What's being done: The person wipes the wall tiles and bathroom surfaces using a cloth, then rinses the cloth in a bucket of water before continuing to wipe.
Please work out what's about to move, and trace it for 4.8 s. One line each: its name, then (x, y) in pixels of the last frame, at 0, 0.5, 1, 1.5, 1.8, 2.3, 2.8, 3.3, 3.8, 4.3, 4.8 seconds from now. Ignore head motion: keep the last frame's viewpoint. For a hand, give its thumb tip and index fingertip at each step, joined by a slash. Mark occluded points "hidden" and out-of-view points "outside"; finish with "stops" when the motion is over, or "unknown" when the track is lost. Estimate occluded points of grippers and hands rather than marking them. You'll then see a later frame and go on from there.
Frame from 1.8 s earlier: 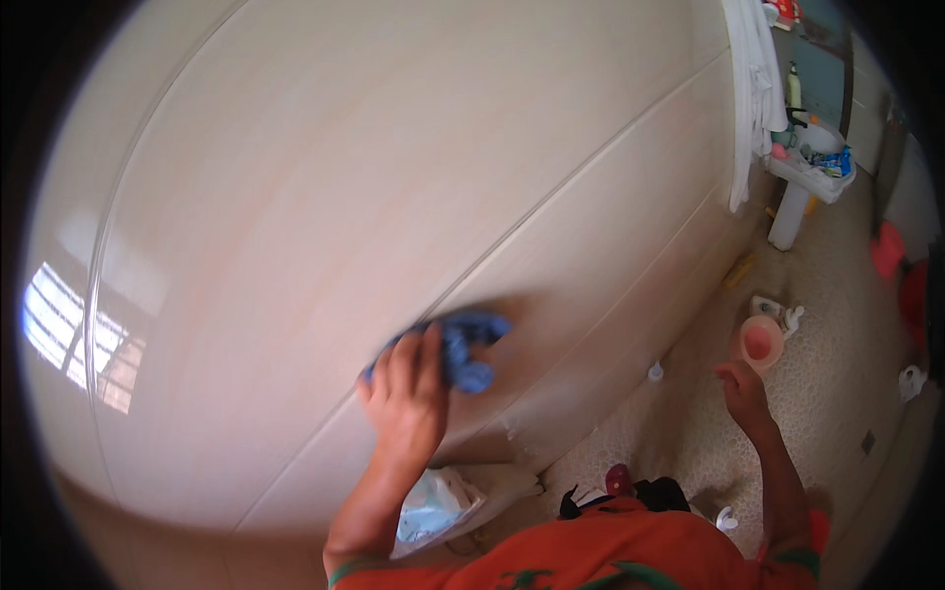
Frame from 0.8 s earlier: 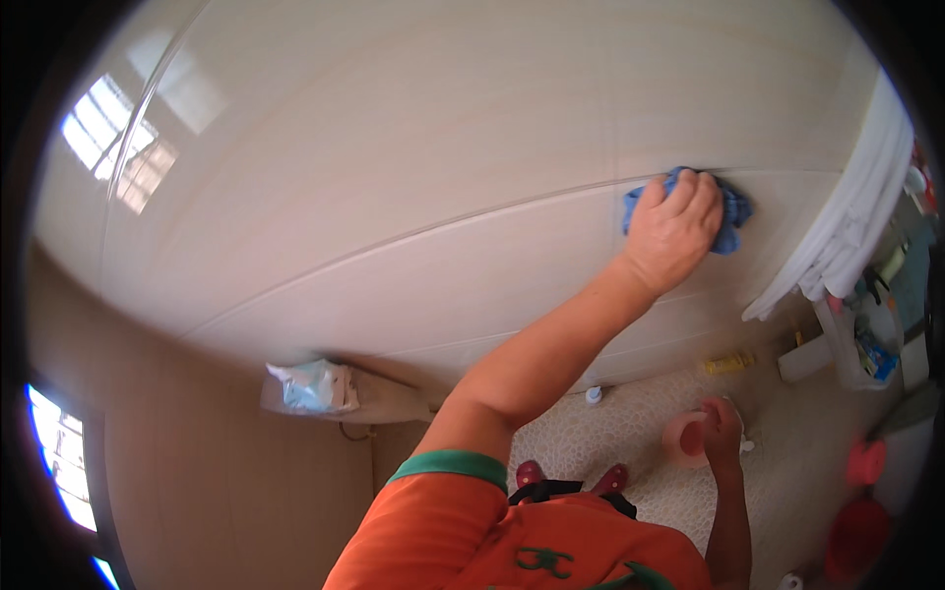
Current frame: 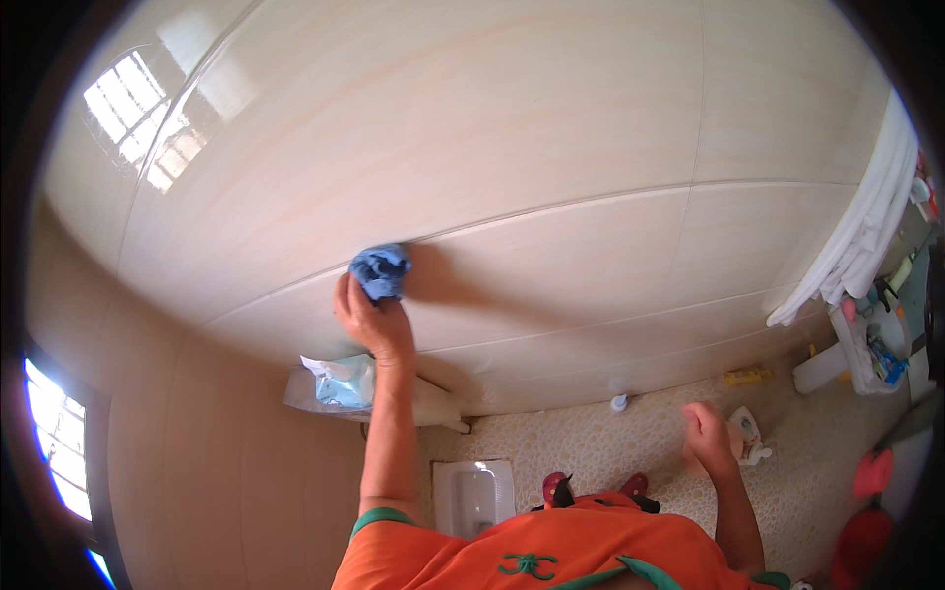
blue cleaning cloth: (380, 273) (637, 225) (343, 289) (374, 275) (430, 278) (461, 332) (456, 335) (397, 338) (329, 294) (360, 289) (421, 281)
left hand: (379, 285)/(361, 267) (635, 229)/(639, 201) (331, 294)/(321, 277) (376, 285)/(347, 270) (426, 285)/(406, 261) (452, 323)/(468, 305) (438, 340)/(438, 284) (392, 308)/(389, 305) (323, 279)/(313, 279) (356, 282)/(345, 269) (426, 268)/(421, 241)
right hand: (693, 412)/(689, 408) (707, 408)/(703, 405) (677, 401)/(671, 397) (616, 364)/(608, 361) (532, 320)/(525, 290) (487, 317)/(488, 281) (477, 290)/(478, 282) (391, 300)/(389, 288) (478, 313)/(465, 303) (560, 312)/(551, 307) (532, 332)/(524, 330)

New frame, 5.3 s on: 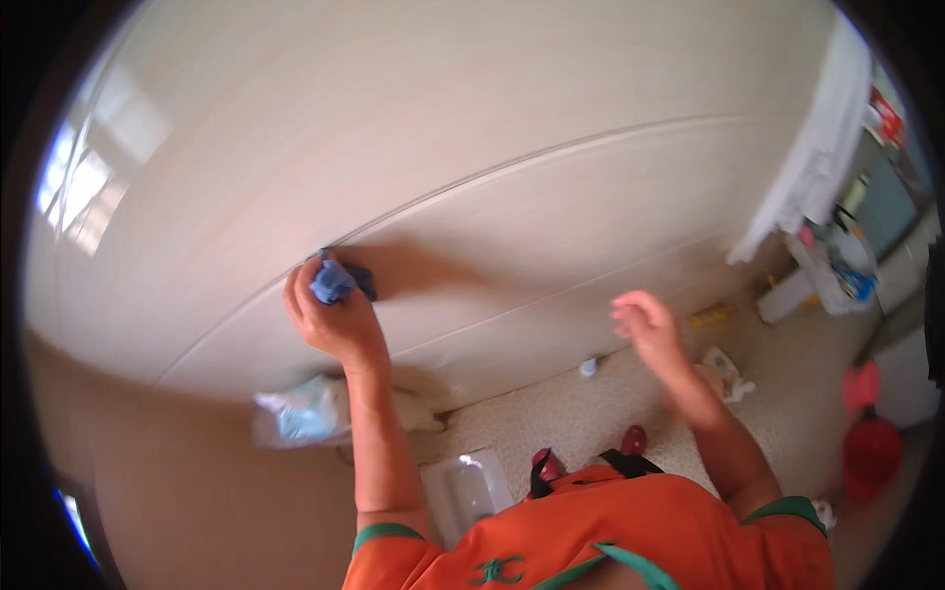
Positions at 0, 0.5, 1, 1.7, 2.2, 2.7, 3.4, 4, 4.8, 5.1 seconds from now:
blue cleaning cloth: (338, 280) (465, 245) (693, 172) (646, 92) outside (578, 9) (386, 132) hidden hidden hidden
left hand: (338, 263)/(320, 262) (450, 232)/(452, 206) (709, 164)/(720, 148) (654, 87)/(674, 70) outside (581, 2)/outside (414, 121)/(444, 94) unknown
right hand: (623, 309)/(614, 305) (713, 325)/(704, 321) (756, 334)/(750, 330) (774, 314)/(770, 313) (775, 325)/(770, 323) (758, 298)/(753, 301) (716, 280)/(709, 282) (725, 210)/(719, 213) (763, 55)/(774, 16) (732, 34)/outside

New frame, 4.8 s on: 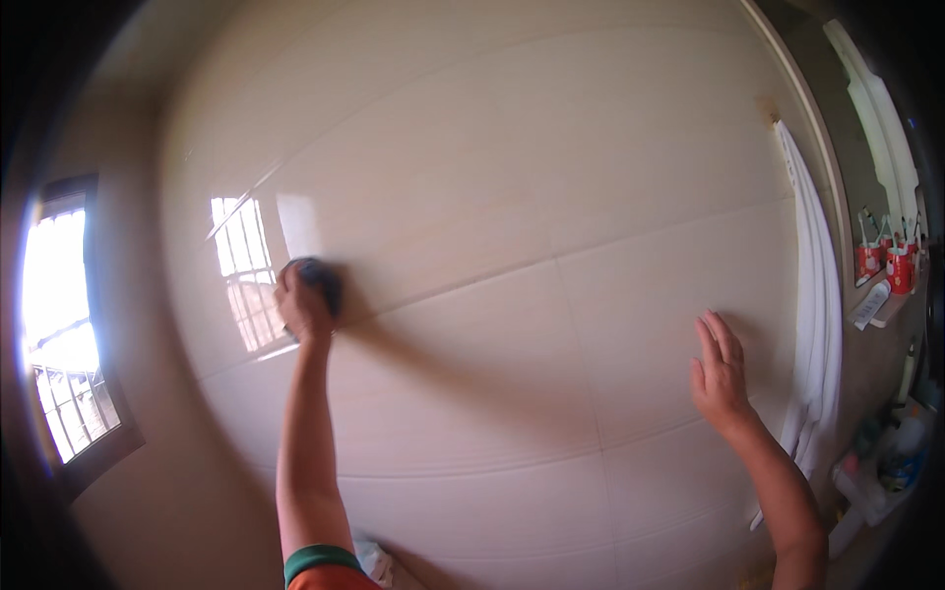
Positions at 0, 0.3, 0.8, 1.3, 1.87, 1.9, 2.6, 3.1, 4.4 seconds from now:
blue cleaning cloth: (314, 289) (323, 203) (690, 126) (705, 196) (704, 98) (710, 101) (726, 297) (729, 288) (728, 285)
white garment: (817, 310) (817, 310) (817, 310) (817, 310) (819, 297) (818, 296) (823, 297) (825, 292) (834, 287)
left hand: (319, 273)/(309, 261) (318, 174)/(300, 175) (712, 133)/(717, 111) (718, 210)/(739, 191) (729, 95)/(729, 77) (740, 103)/(739, 86) (748, 316)/(755, 305) (749, 299)/(756, 287) (752, 301)/(758, 291)
right hand: (701, 362)/(703, 326) (680, 354)/(698, 309) (697, 346)/(706, 305) (800, 129)/(799, 137) (784, 137)/(784, 143) (784, 138)/(784, 144) (786, 140)/(783, 143) (785, 124)/(783, 134) (775, 114)/(781, 116)

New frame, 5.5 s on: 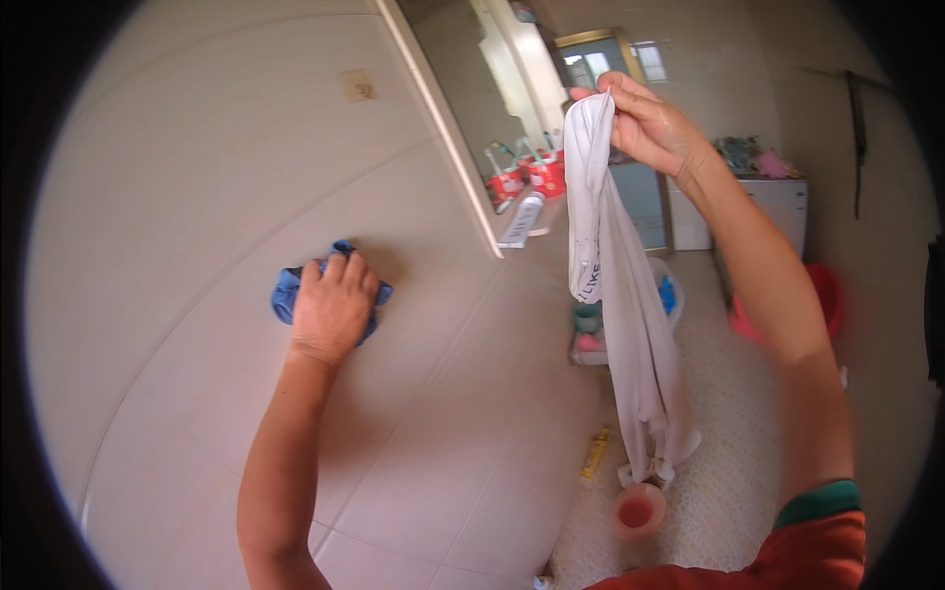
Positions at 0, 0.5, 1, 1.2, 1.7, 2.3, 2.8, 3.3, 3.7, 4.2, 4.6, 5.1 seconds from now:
blue cleaning cloth: (328, 292) (328, 282) (315, 293) (307, 311) (284, 333) (346, 99) (325, 112) (390, 175) (459, 181) (416, 25) (448, 124) (422, 95)
white garment: (628, 295) (716, 355) (710, 234) (705, 200) (644, 206) (658, 270) stops
left hand: (366, 285)/(364, 277) (355, 273)/(360, 255) (320, 280)/(332, 252) (296, 295)/(308, 263) (283, 328)/(287, 298) (349, 87)/(348, 63) (323, 98)/(316, 83) (405, 176)/(407, 154) (466, 156)/(449, 164) (361, 213)/(355, 165) (356, 214)/(352, 165) (350, 215)/(347, 165)
right hand: (609, 86)/(598, 87) (727, 113)/(720, 120) unknown

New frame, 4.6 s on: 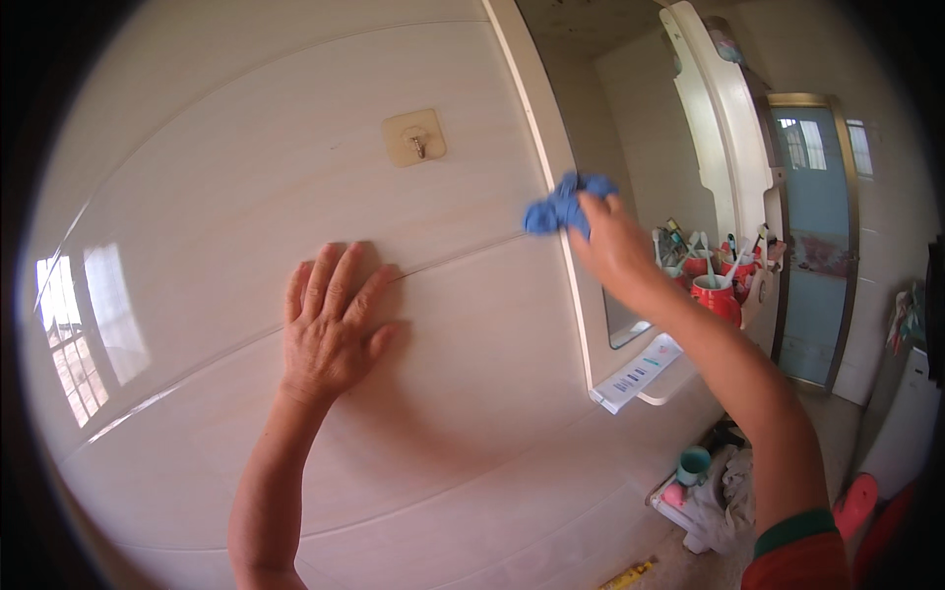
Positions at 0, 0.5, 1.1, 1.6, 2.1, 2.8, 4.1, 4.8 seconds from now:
blue cleaning cloth: (571, 208) (536, 160) (507, 145) (216, 220) (383, 29) (490, 49) (300, 290) (516, 259)
left hand: (387, 322)/(385, 265) (380, 321)/(381, 264) (346, 364)/(330, 307) (350, 361)/(332, 306) (328, 365)/(306, 307) (323, 362)/(294, 309) (294, 413)/(252, 371) (296, 413)/(255, 371)
right hand: (578, 226)/(584, 197) (544, 158)/(541, 152) (510, 151)/(499, 115) (185, 246)/(167, 238) (332, 38)/(339, 10) (451, 22)/(457, 6) (269, 306)/(257, 288) (482, 243)/(498, 206)

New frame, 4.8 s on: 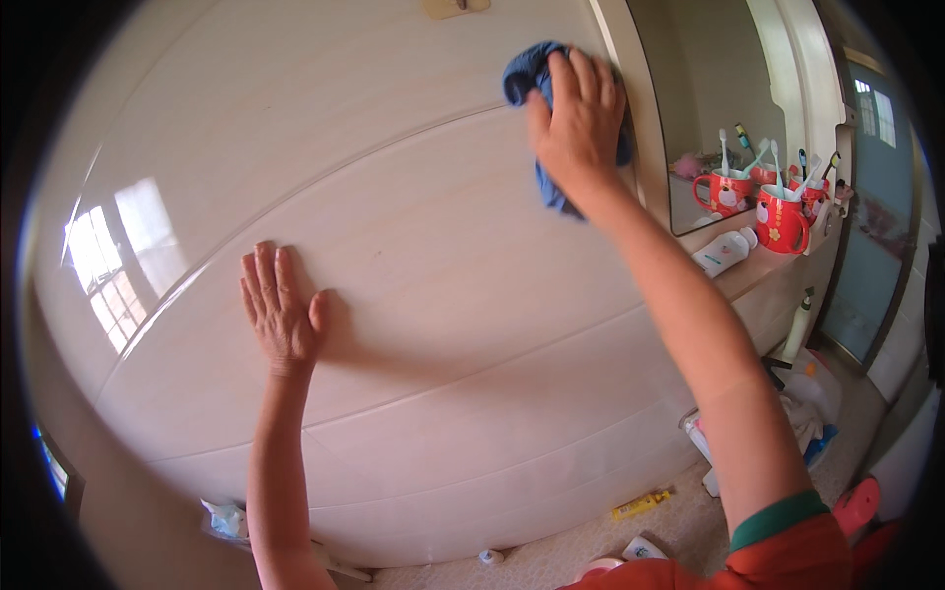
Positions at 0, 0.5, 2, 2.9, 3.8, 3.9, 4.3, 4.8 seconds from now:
blue cleaning cloth: (561, 121) (359, 139) (517, 368) (592, 347) (437, 307) (473, 191) (317, 359) (543, 359)
left hand: (315, 288)/(273, 247) (342, 340)/(302, 301) (364, 434)/(317, 397) (363, 438)/(320, 400) (369, 579)/(341, 561) outside/(360, 586) (418, 567)/(401, 551) outside
right hand: (523, 103)/(541, 65) (313, 139)/(303, 116) (497, 385)/(497, 380) (579, 339)/(591, 317) (419, 305)/(403, 292) (437, 187)/(423, 162) (298, 396)/(289, 386) (536, 365)/(526, 361)

